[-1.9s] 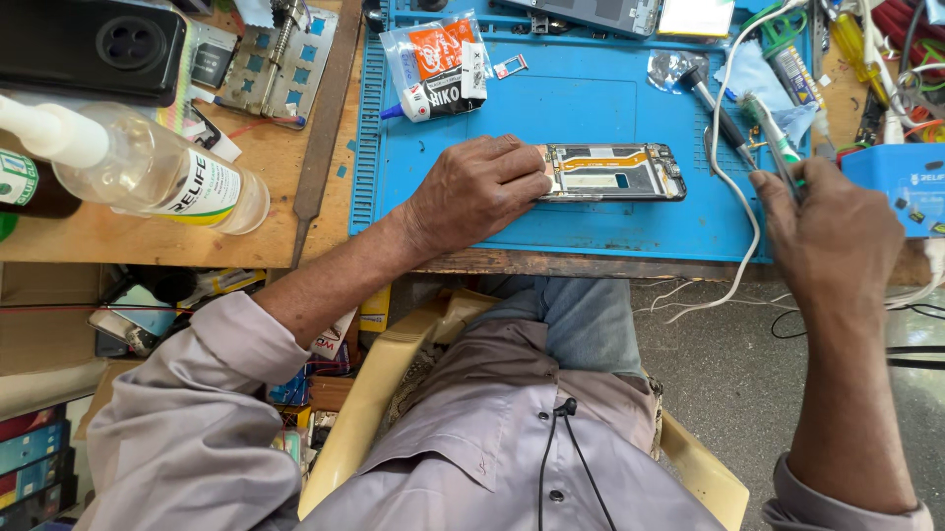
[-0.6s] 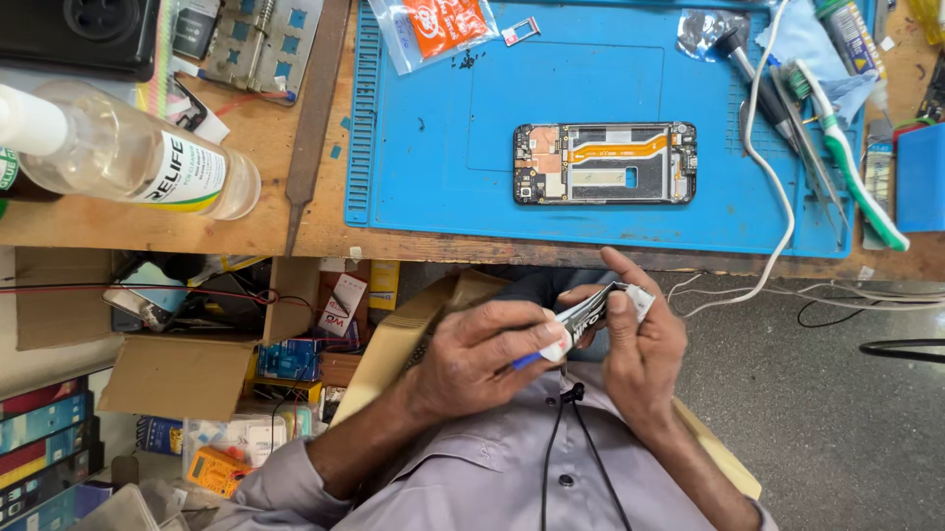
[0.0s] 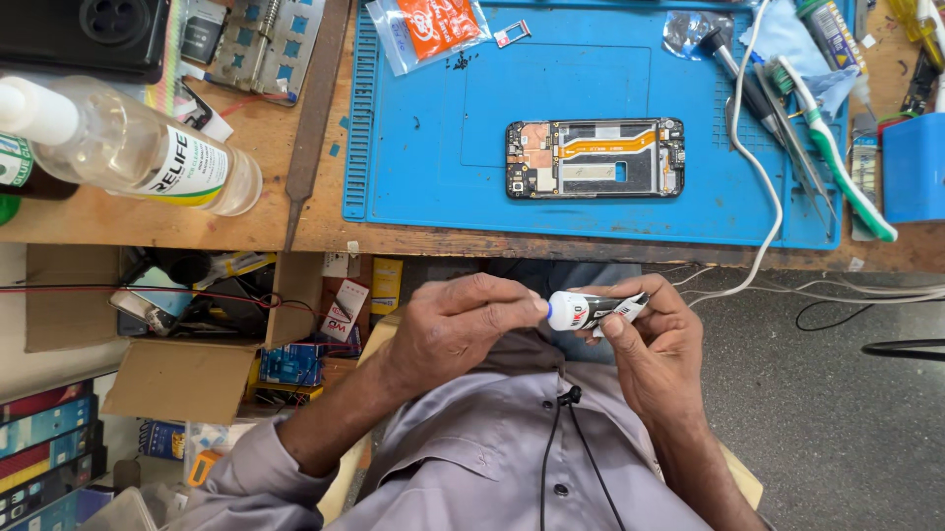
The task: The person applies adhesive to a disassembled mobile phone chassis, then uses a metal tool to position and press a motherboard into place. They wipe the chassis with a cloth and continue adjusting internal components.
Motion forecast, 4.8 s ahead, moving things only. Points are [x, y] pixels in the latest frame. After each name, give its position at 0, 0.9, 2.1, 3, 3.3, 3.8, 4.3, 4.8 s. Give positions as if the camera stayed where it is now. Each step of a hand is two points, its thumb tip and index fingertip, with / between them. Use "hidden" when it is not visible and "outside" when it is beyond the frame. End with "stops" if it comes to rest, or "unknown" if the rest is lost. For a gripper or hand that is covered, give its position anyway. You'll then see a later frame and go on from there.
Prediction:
disassembled phone chassis: [595, 159] [608, 147] [600, 130] [597, 131] [596, 132] [599, 131] stops
black and white glue tube: [594, 310] [701, 226] [655, 142] stops
small blue glue cap: [545, 311] hidden [438, 146] stops
left hand: [526, 321]/[541, 305] [521, 185]/[544, 134] [569, 157]/[571, 127] [570, 163]/[574, 133] stops
right hand: [609, 317]/[610, 291] [686, 238]/[711, 209] [648, 152]/[676, 121] stops

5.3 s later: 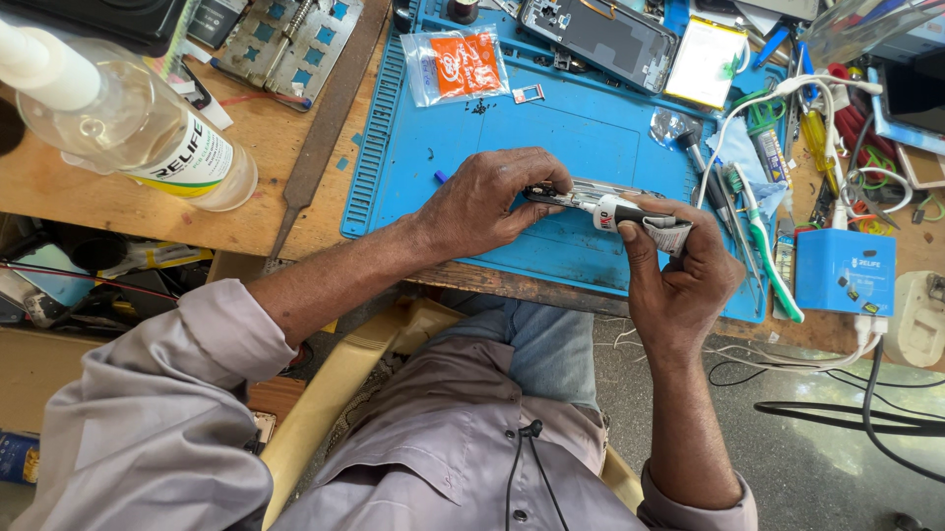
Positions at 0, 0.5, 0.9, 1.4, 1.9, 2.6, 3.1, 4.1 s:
black and white glue tube: [636, 218] [640, 221] [641, 221] [650, 223] [654, 224] [660, 227] [663, 229] [718, 230]
right hand: [624, 221]/[647, 203] [628, 224]/[653, 206] [629, 221]/[654, 206] [637, 225]/[661, 210] [642, 223]/[666, 211] [649, 227]/[672, 218] [654, 229]/[675, 223] [727, 240]/[726, 226]

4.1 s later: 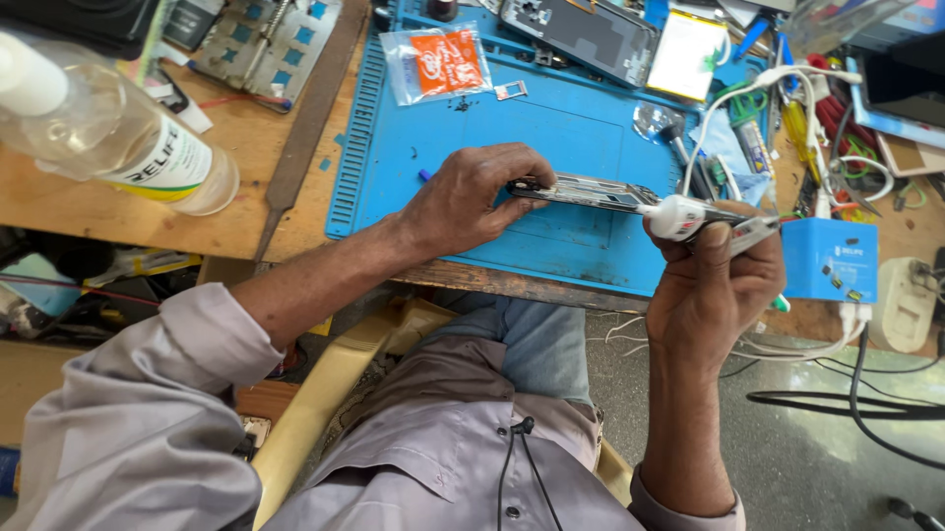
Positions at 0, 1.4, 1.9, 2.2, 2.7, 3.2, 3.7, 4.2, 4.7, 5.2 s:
disassembled phone chassis: [588, 192] [585, 188] [589, 192] [586, 188] [586, 189] [583, 186] [585, 193] [570, 217] stops
black and white glue tube: [704, 221] [653, 222] [688, 251] [634, 227] [625, 222] [619, 219] [697, 230] [674, 276] [649, 260] [641, 276]
small blue glue cap: [424, 176] [424, 176] [424, 176] [424, 176] [424, 176] [424, 176] [424, 176] [430, 175] [436, 175] [488, 219]
left hand: [541, 205]/[549, 184] [545, 206]/[550, 183] [541, 201]/[545, 181] [539, 202]/[544, 180] [541, 205]/[546, 183] [540, 202]/[544, 182] [539, 207]/[545, 182] [506, 255]/[531, 201] [427, 189]/[428, 172] [475, 228]/[478, 214]
right hand: [712, 230]/[712, 216] [649, 222]/[664, 216] [688, 255]/[702, 242] [625, 229]/[649, 216] [614, 223]/[638, 208] [607, 221]/[632, 206] [705, 231]/[704, 225] [696, 290]/[685, 275] [668, 283]/[667, 262] [633, 286]/[645, 262]

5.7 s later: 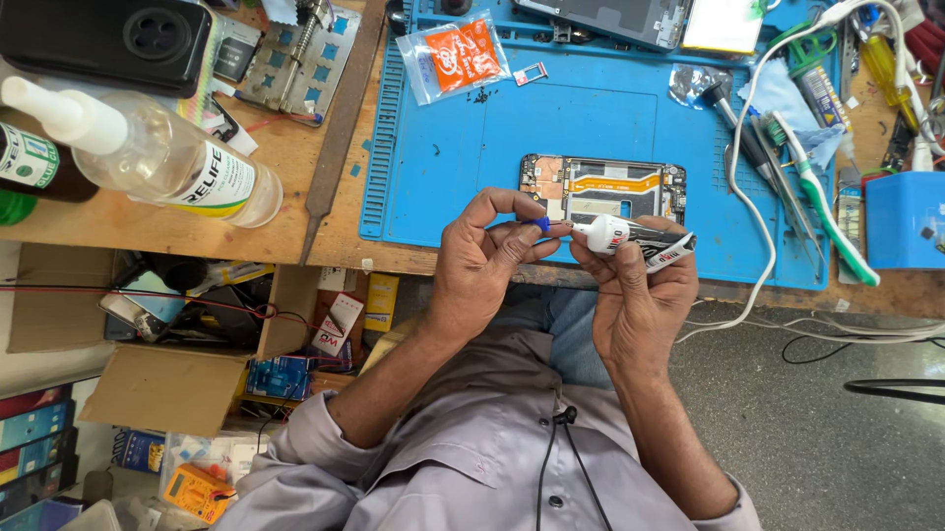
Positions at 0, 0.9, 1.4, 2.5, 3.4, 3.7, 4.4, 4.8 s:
disassembled phone chassis: [602, 190] [602, 190] [602, 190] [602, 190] [602, 192] [604, 185] [612, 162] [600, 163]
black and white glue tube: [635, 239] [638, 240] [638, 245] [635, 258] [381, 135] [366, 152] stops
small blue glue cap: [537, 224] [544, 225] [547, 228] [545, 233] [380, 175] [325, 155] stops
left hand: [534, 229]/[539, 211] [537, 228]/[540, 210] [537, 232]/[542, 214] [540, 243]/[538, 228] [372, 98]/[372, 78] [490, 187]/[489, 134] [574, 170]/[576, 139] [575, 174]/[579, 151]
right hand: [630, 246]/[644, 221] [632, 248]/[644, 223] [632, 251]/[645, 226] [621, 263]/[643, 237] [634, 248]/[649, 179] [629, 233]/[638, 150] [608, 175]/[615, 139] [606, 183]/[607, 158]

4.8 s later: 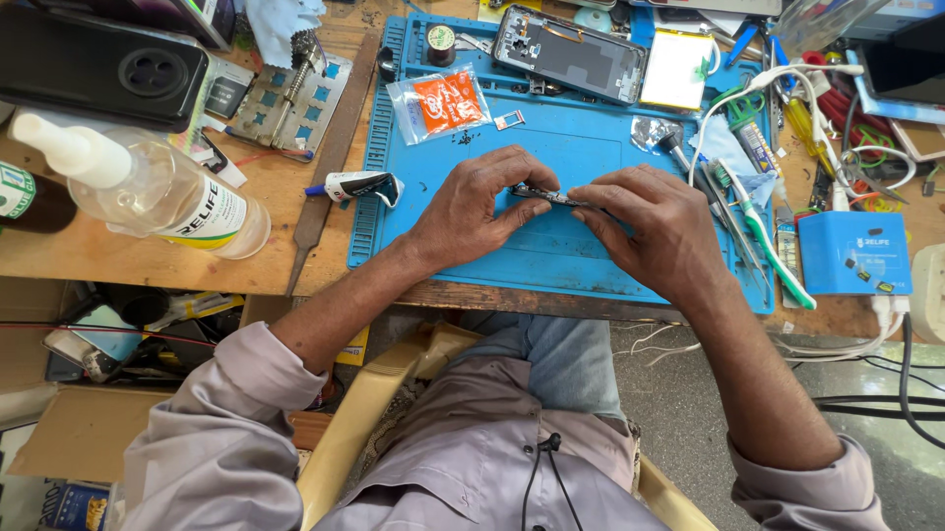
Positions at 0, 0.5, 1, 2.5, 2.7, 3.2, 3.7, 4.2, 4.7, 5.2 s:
disassembled phone chassis: [569, 199] [560, 198] [578, 202] [590, 209] [581, 206] [575, 204] [568, 202] [566, 204] [588, 207] [577, 205]
left hand: [547, 209]/[550, 189] [547, 209]/[552, 190] [536, 207]/[555, 193] [535, 211]/[557, 200] [533, 210]/[557, 199] stops
right hand: [575, 217]/[575, 195] [589, 219]/[570, 201] [594, 203]/[587, 188] [601, 204]/[599, 199] [596, 207]/[596, 198] [595, 209]/[591, 197] [585, 206]/[584, 193] [583, 206]/[584, 195] [602, 199]/[596, 189] [598, 208]/[597, 196]

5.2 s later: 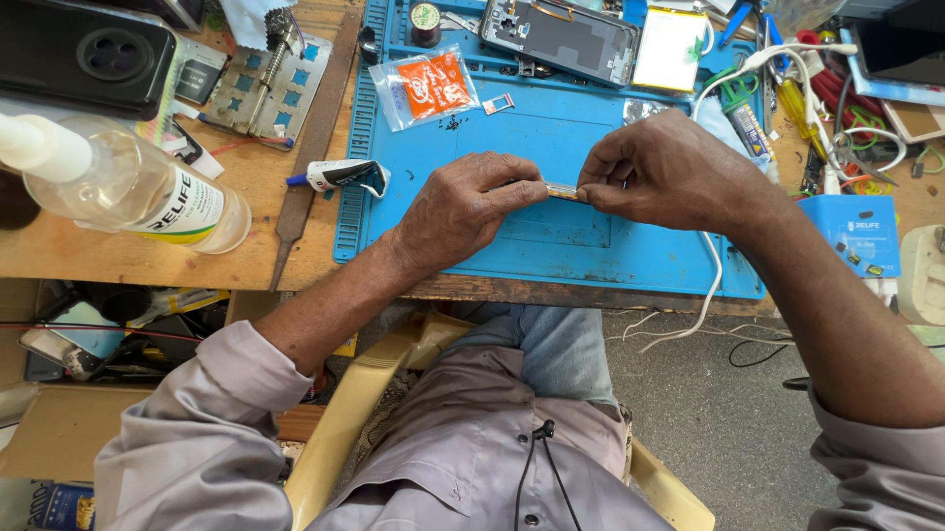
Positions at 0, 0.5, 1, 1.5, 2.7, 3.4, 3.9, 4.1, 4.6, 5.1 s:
disassembled phone chassis: [569, 193] [564, 192] [580, 195] [581, 194] [562, 189] [547, 188] [554, 193] [547, 204] stops
light blue wiping cloth: [719, 124] [719, 124] [719, 124] [719, 124] [595, 195] [580, 195] [598, 195] [583, 193] [578, 199] [567, 200]
left hand: [519, 196]/[543, 188] [518, 195]/[544, 190] [503, 201]/[532, 190] [516, 201]/[530, 190] [531, 201]/[547, 186] [543, 197]/[533, 174] [544, 203]/[543, 178] [539, 219]/[543, 193] [534, 224]/[547, 203] [533, 224]/[538, 203]
right hand: [590, 195]/[589, 184] [585, 191]/[585, 182] [580, 172]/[585, 157] [751, 216]/[758, 208] [588, 187]/[583, 175] [563, 189]/[565, 182] [570, 199]/[568, 183] [576, 227]/[566, 208] [568, 229]/[564, 213] [574, 232]/[557, 211]

